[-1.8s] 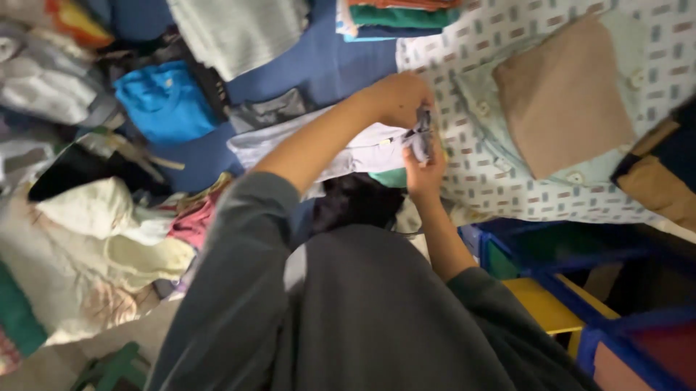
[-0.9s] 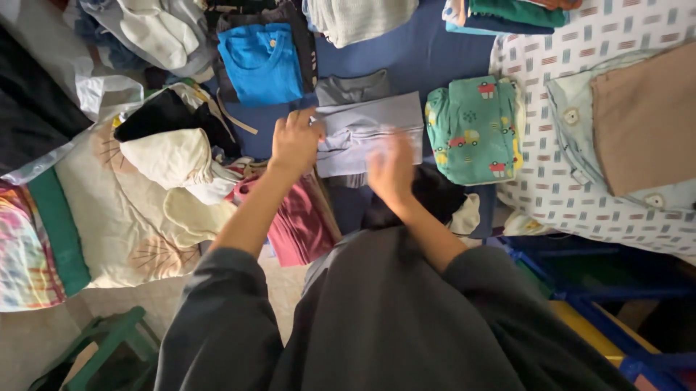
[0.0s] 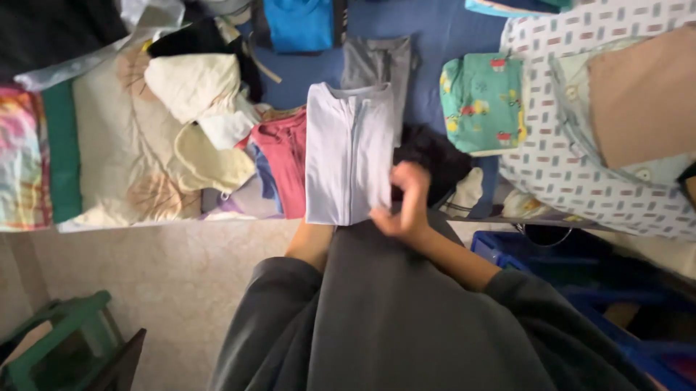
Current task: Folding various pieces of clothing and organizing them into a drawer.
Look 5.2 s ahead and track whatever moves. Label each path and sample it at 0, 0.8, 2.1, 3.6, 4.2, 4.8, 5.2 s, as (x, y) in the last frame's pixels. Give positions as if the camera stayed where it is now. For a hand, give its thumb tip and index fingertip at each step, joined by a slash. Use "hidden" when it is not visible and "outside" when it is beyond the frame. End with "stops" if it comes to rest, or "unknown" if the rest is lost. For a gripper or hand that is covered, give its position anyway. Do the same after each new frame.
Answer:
lavender zip-up onesie: (349, 154) (298, 172) (282, 164) (274, 160) (274, 160) hidden hidden
grey zip-up onesie: (378, 65) (378, 65) (378, 65) (384, 134) (327, 173) (295, 167) (299, 171)
left hand: (316, 129)/(343, 130) (283, 205)/(287, 200) (280, 193)/(248, 188) (363, 139)/(376, 139) (317, 207)/(308, 179) (278, 181)/(265, 165) (290, 199)/(279, 192)
right hand: (375, 200)/(397, 174) (323, 194)/(321, 179) (304, 176)/(325, 154) (402, 140)/(395, 124) (344, 182)/(332, 157) (312, 172)/(310, 155) (321, 189)/(327, 182)

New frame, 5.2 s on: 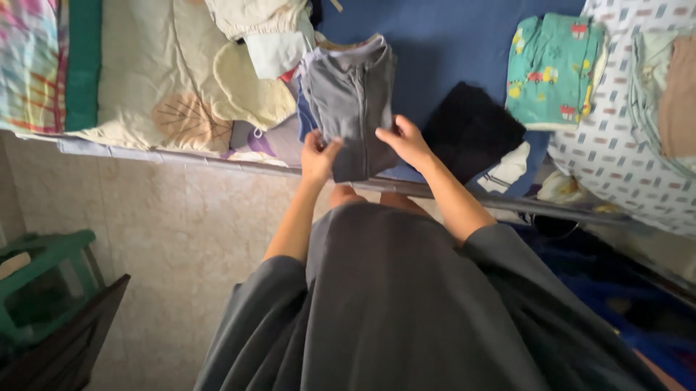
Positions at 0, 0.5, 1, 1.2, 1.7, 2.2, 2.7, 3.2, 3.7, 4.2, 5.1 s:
grey zip-up onesie: (351, 111) (350, 101) (339, 104) (337, 107) (346, 73) (378, 95) stops
black zip-up onesie: (474, 130) (474, 130) (474, 130) (474, 130) (474, 130) (476, 134) (485, 141) (365, 102) (350, 106) (328, 106) (542, 143)
left hand: (341, 139)/(325, 132) (311, 82)/(300, 71) (341, 157)/(330, 157) (341, 160)/(334, 173) (399, 124)/(375, 76) (437, 151)/(438, 108) (454, 140)/(437, 154) (344, 136)/(329, 116) (330, 135)/(317, 137) (285, 128)/(301, 104) (465, 147)/(499, 130)
right hand: (377, 133)/(383, 126) (379, 67)/(390, 56) (303, 73)/(309, 53) (300, 66)/(311, 49) (433, 95)/(459, 88) (474, 160)/(476, 165) (488, 161)/(491, 140) (399, 122)/(391, 98) (384, 125)/(395, 128) (339, 160)/(325, 125) (512, 163)/(550, 105)

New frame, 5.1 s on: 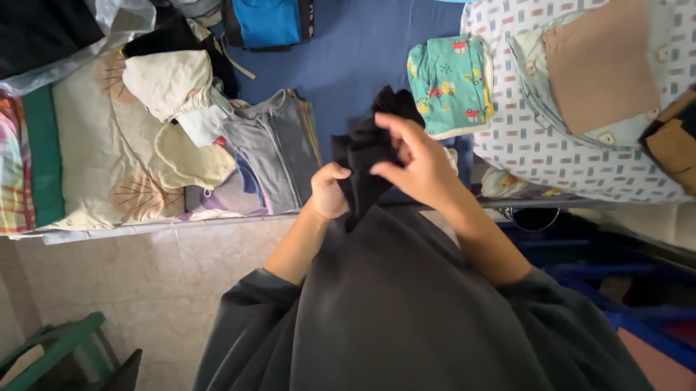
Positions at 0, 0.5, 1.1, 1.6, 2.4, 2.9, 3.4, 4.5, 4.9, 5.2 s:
black zip-up onesie: (368, 157) (405, 144) (395, 50) (381, 43) (404, 70) (428, 132) (411, 121) (406, 92) (405, 89) (405, 86)
left hand: (343, 171)/(372, 150) (395, 182)/(423, 120) (285, 77)/(290, 47) (339, 120)/(329, 95) (301, 105)/(311, 99) (330, 128)/(337, 123) (288, 98)/(260, 78) (329, 127)/(318, 123) (335, 129)/(320, 127) (336, 110)/(320, 112)
right hand: (374, 177)/(384, 124) (414, 179)/(410, 170) (563, 72)/(585, 69) (476, 83)/(476, 62) (521, 56)/(519, 38) (577, 88)/(564, 90) (570, 100)/(575, 88) (504, 123)/(515, 112) (497, 117)/(508, 110) (500, 102)/(514, 95)

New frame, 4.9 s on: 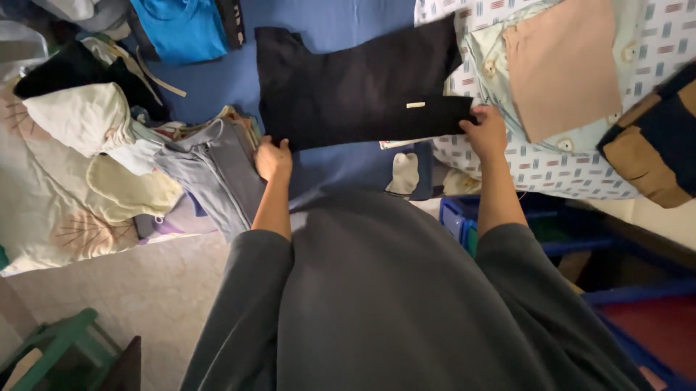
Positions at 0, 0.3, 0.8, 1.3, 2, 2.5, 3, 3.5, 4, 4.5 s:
black zip-up onesie: (359, 92) (359, 90) (358, 85) (356, 86) (353, 86) (364, 94) (359, 91) (357, 98) (363, 121) (366, 115)
left hand: (287, 139)/(271, 137) (286, 118)/(269, 119) (305, 109)/(273, 101) (403, 118)/(397, 94) (425, 127)/(422, 87) (277, 137)/(279, 150) (290, 116)/(284, 106) (274, 62)/(269, 51) (285, 159)/(293, 155) (288, 111)/(276, 108)
right hand: (460, 121)/(473, 111) (463, 104)/(479, 96) (462, 93)/(478, 84) (439, 134)/(470, 114) (466, 120)/(460, 130) (476, 115)/(492, 116) (429, 64)/(452, 42) (436, 56)/(435, 50) (449, 112)/(444, 99) (434, 73)/(445, 71)

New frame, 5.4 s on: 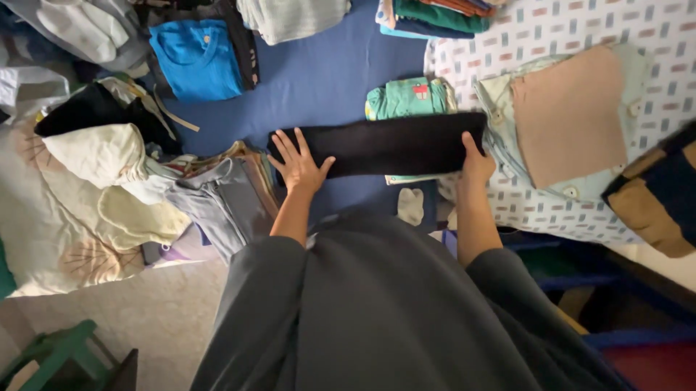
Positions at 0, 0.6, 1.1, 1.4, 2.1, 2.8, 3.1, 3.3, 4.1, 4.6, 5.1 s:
grey zip-up onesie: (221, 204) (221, 204) (221, 204) (221, 204) (221, 204) (221, 204) (221, 204) (223, 219) (154, 234) (182, 224) (225, 260)
black zip-up onesie: (381, 147) (325, 170) (319, 157) (320, 162) (298, 253) (207, 223) (200, 210) (186, 196) (136, 218) (162, 210) (180, 238)
stack of folded pink and tan clothes: (259, 176) (259, 176) (259, 176) (259, 176) (259, 176) (259, 176) (263, 178) (264, 187) (230, 189) (239, 194) (264, 226)
left hand: (333, 159)/(293, 128) (351, 176)/(362, 148) (279, 171)/(276, 151) (297, 179)/(272, 173) (284, 287)/(298, 253) (232, 273)/(198, 258) (235, 262)/(229, 237) (200, 225)/(202, 212) (158, 260)/(133, 221) (193, 235)/(168, 198) (214, 267)/(221, 220)
right hand: (467, 133)/(475, 137) (359, 180)/(366, 170) (346, 174)/(350, 162) (353, 163)/(371, 151) (311, 267)/(306, 229) (264, 211)/(276, 196) (274, 206)/(251, 229) (263, 218)/(244, 223) (178, 260)/(209, 214) (183, 257)/(208, 231) (228, 280)/(230, 261)

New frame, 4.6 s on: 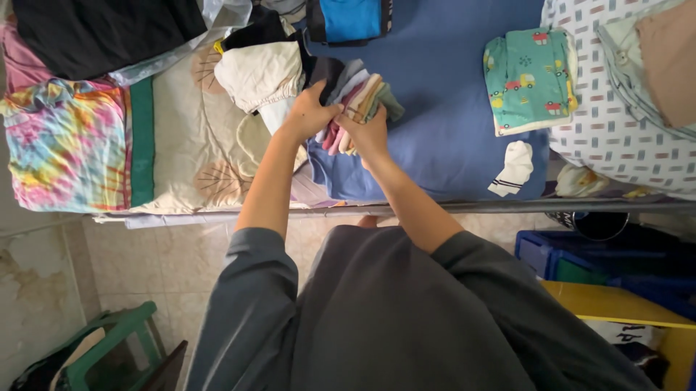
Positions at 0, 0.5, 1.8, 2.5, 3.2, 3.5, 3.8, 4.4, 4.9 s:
lavender zip-up onesie: hidden hidden hidden outside outside (604, 382) (537, 301) hidden hidden
grey zip-up onesie: (348, 74) (388, 104) (559, 213) outside outside outside (620, 330) (413, 137) hidden
black zip-up onesie: (324, 74) (342, 93) (468, 217) outside outside outside (592, 377) (432, 162) (452, 140)
stack of folded pink and tan clothes: (361, 106) (395, 137) (614, 243) outside outside outside (642, 299) (422, 103) (472, 141)
left hand: (340, 107)/(320, 78) (369, 117)/(361, 102) (514, 262)/(524, 289) outside outside outside (548, 284)/(546, 290) (375, 142)/(400, 148) (422, 171)/(384, 143)
right hand: (338, 112)/(356, 101) (377, 135)/(375, 125) (442, 271)/(469, 248) outside outside outside (612, 388)/(604, 338) (469, 149)/(460, 128) (517, 169)/(519, 153)

